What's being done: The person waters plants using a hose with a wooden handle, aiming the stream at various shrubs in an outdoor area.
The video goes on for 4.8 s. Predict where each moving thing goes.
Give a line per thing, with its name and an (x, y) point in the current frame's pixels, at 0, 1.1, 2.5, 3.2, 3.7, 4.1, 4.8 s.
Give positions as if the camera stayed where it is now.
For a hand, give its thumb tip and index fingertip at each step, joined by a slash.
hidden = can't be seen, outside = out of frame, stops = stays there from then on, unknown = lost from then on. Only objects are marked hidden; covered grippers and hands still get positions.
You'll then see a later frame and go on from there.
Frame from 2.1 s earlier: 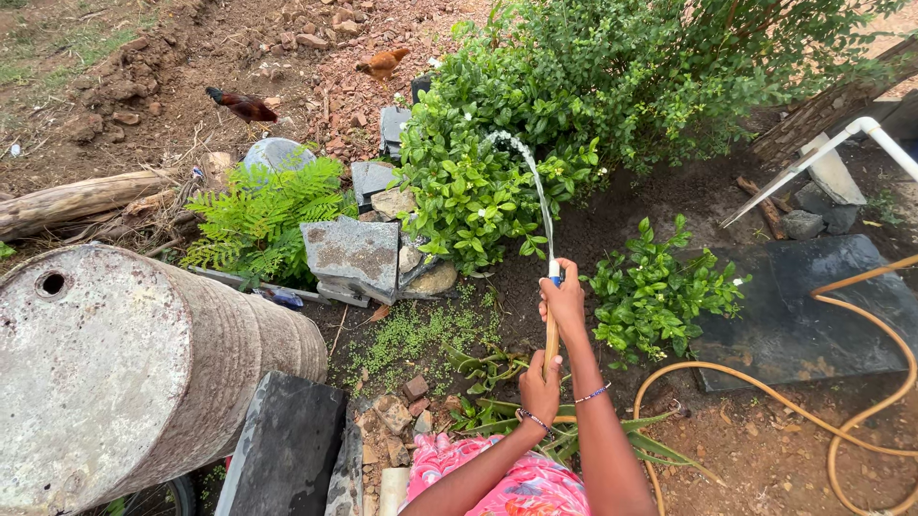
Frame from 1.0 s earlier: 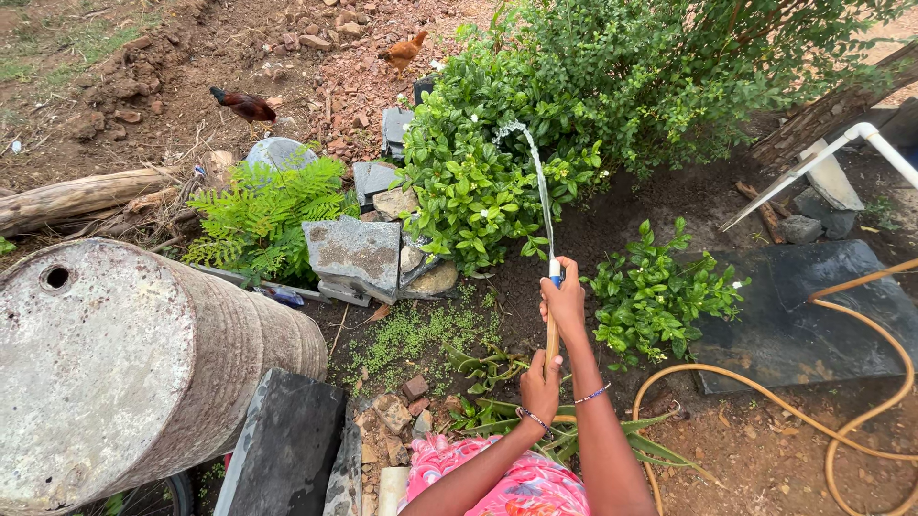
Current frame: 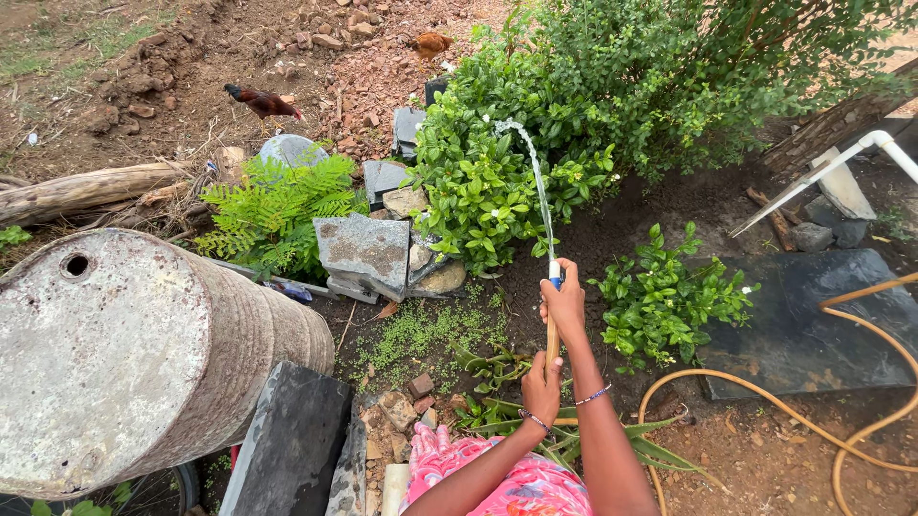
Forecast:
orange garden hose with white and blue nozzle: (552, 338) (549, 340) (563, 334) (559, 339) (559, 344) (569, 359) (624, 369)
left hand: (558, 357)/(555, 366) (553, 358)/(550, 370) (566, 354)/(564, 364) (564, 356)/(561, 366) (565, 364)/(564, 374) (575, 376)/(574, 390) (629, 391)/(632, 405)
right hand: (544, 283)/(553, 264) (541, 285)/(551, 265) (558, 279)/(568, 262) (553, 283)/(564, 264) (549, 293)/(557, 274) (555, 307)/(563, 289) (603, 315)/(611, 301)

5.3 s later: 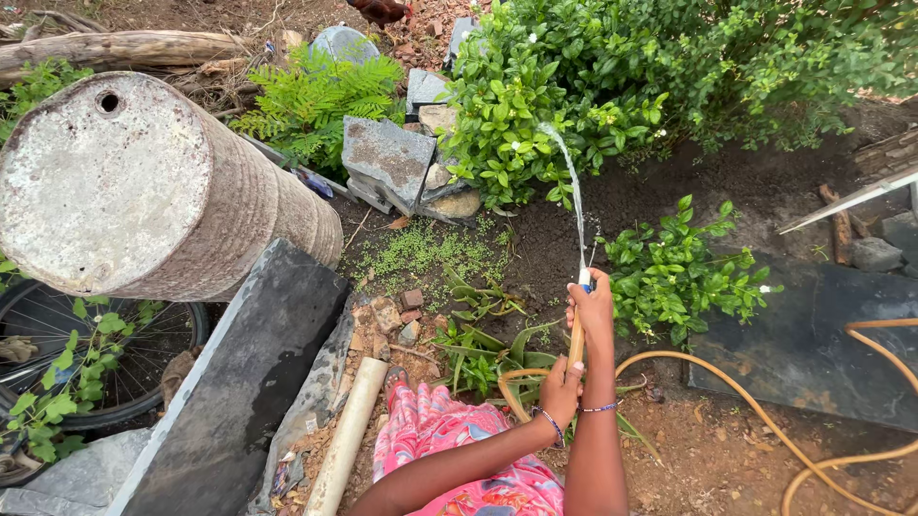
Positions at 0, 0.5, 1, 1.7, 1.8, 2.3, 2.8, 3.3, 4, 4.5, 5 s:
orange garden hose with white and blue nozzle: (577, 343) (593, 348) stops
right hand: (569, 285)/(583, 272) (587, 292)/(601, 279) (586, 293)/(601, 280) (598, 290)/(615, 278) stops

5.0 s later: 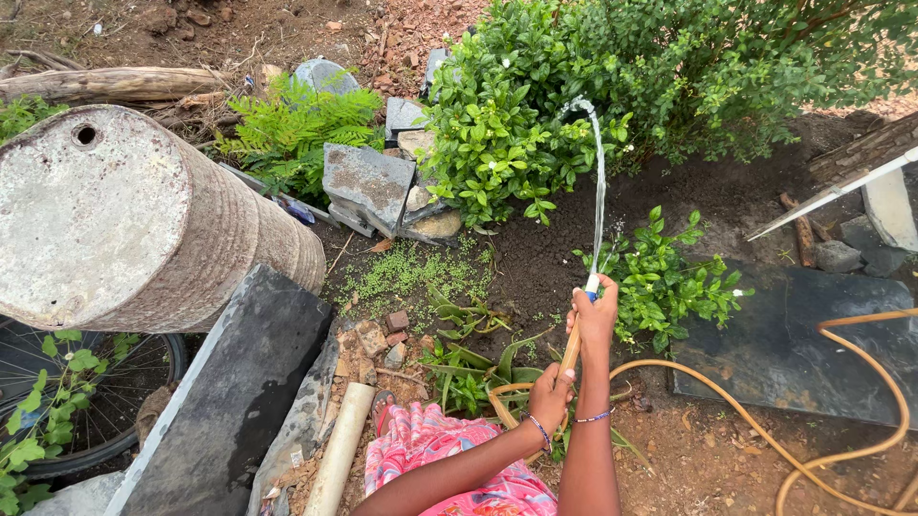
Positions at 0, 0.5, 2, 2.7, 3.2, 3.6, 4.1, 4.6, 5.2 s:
orange garden hose with white and blue nozzle: (572, 350) (570, 349) (558, 344) (519, 325) (498, 301) (495, 291) stops
left hand: (571, 371)/(570, 384) (570, 369)/(570, 384) (559, 365)/(560, 378) (519, 348)/(519, 360) (499, 324)/(500, 333) (496, 316)/(497, 325) (498, 319)/(498, 329) (495, 314)/(497, 325) (492, 312)/(493, 325)
right hand: (575, 290)/(592, 276) (573, 290)/(591, 276) (558, 282)/(576, 268) (525, 268)/(545, 255) (503, 242)/(524, 230) (500, 230)/(522, 219) (498, 230)/(519, 218) (491, 232)/(509, 219) (491, 233)/(509, 222)

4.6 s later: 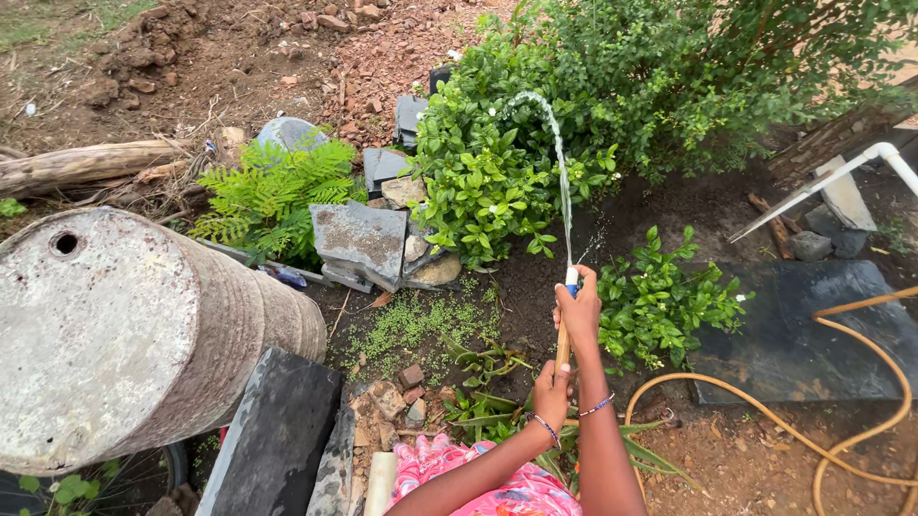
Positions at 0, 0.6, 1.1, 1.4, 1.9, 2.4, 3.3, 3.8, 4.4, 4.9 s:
right hand: (558, 286)/(572, 269) (555, 285)/(568, 270) (569, 286)/(581, 274) (574, 287)/(586, 276) (565, 291)/(574, 282) (563, 300)/(573, 292) (560, 299)/(567, 291) (561, 298)/(568, 290) (573, 296)/(582, 287) (574, 296)/(582, 285)

